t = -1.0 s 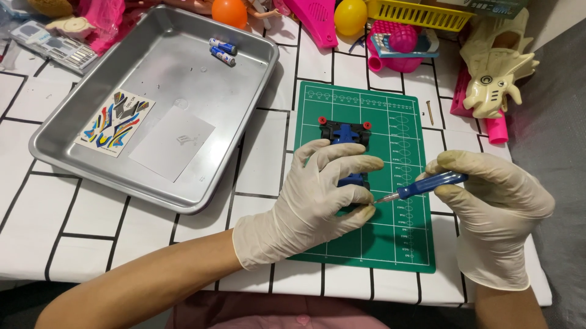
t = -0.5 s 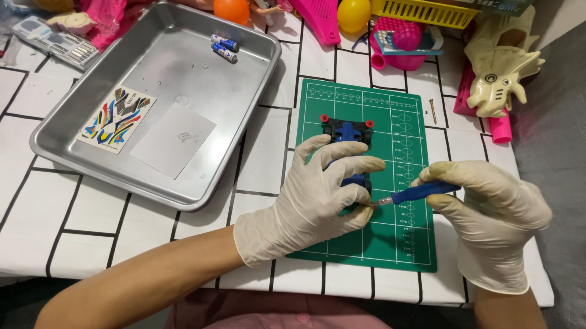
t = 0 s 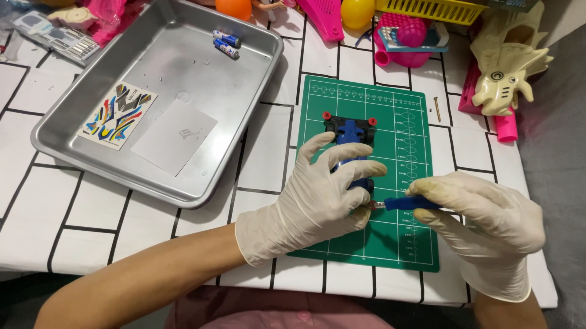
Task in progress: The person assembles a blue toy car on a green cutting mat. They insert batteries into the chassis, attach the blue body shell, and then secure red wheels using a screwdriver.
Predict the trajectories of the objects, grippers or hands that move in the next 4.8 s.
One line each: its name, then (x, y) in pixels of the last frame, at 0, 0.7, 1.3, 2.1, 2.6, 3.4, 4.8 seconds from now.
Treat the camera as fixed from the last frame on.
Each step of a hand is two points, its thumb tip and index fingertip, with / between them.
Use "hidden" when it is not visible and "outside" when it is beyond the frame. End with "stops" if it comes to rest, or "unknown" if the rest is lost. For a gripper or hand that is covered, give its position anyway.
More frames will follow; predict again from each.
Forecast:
blue-handled screwdriver: (409, 203) (393, 214) (411, 200) (403, 197) (400, 197) stops
left hand: (374, 196)/(356, 202) (372, 201)/(360, 204) (366, 210)/(379, 187) (379, 187)/(372, 188) (373, 190)/(372, 187) (374, 192)/(370, 195) (380, 199)/(366, 203)
right hand: (412, 202)/(423, 180) (394, 212)/(394, 196) (408, 202)/(418, 172) (397, 201)/(408, 173) (394, 200)/(407, 174) (401, 202)/(404, 180) (410, 199)/(407, 180)

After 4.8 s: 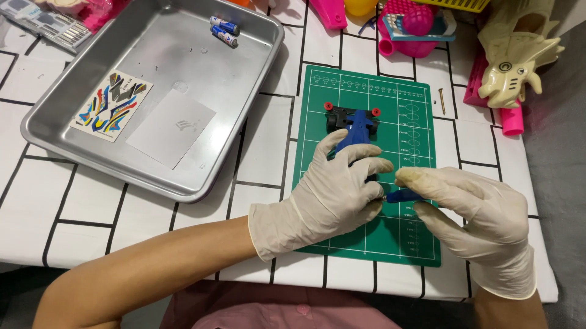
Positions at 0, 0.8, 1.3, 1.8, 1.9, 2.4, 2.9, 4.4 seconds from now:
right hand: (415, 194)/(412, 175) (415, 186)/(410, 179) (406, 188)/(405, 182) (411, 192)/(411, 174) (406, 197)/(411, 178) (406, 203)/(407, 179) (406, 193)/(406, 178) (396, 208)/(415, 175)

